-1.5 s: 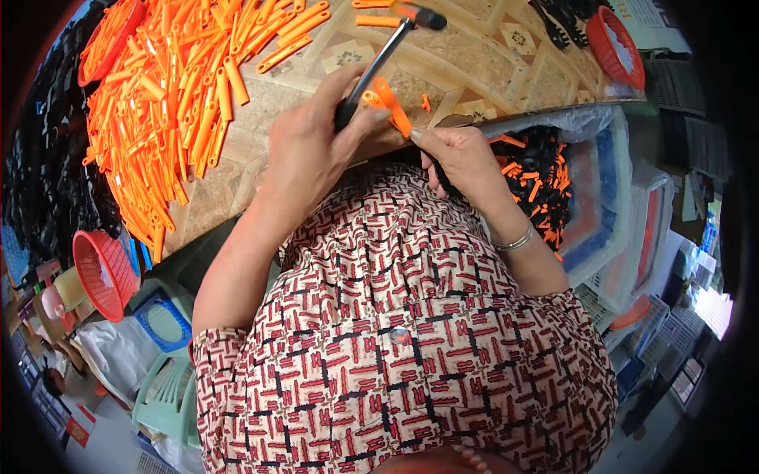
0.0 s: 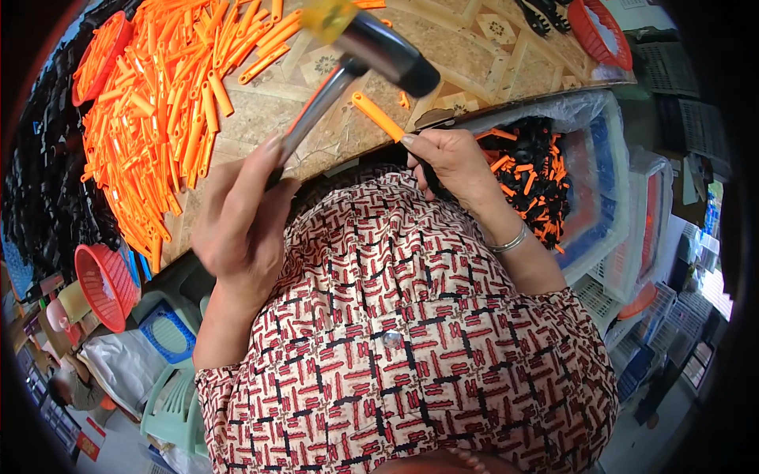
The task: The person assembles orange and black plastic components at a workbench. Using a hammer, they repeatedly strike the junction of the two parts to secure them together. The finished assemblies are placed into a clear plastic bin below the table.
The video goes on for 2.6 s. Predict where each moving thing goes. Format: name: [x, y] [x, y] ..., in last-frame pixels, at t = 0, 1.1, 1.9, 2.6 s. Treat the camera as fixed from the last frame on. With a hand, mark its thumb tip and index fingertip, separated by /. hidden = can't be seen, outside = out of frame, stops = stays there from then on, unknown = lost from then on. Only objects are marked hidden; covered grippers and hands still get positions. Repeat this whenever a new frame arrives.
hammer with metal shaft and black grip: [323, 101] [271, 91] outside [366, 25]
black pasta server with orange handle: hidden outside [468, 47] [418, 90]
orange plastic handle cover: [369, 4] [369, 4] [367, 14] [401, 59]
left hand: [290, 169]/[285, 132] [262, 143]/[255, 116] [348, 29]/[346, 13] [396, 52]/[380, 31]
right hand: [404, 138]/[411, 167] [505, 18]/[509, 14] [471, 61]/[478, 52] [426, 108]/[437, 103]

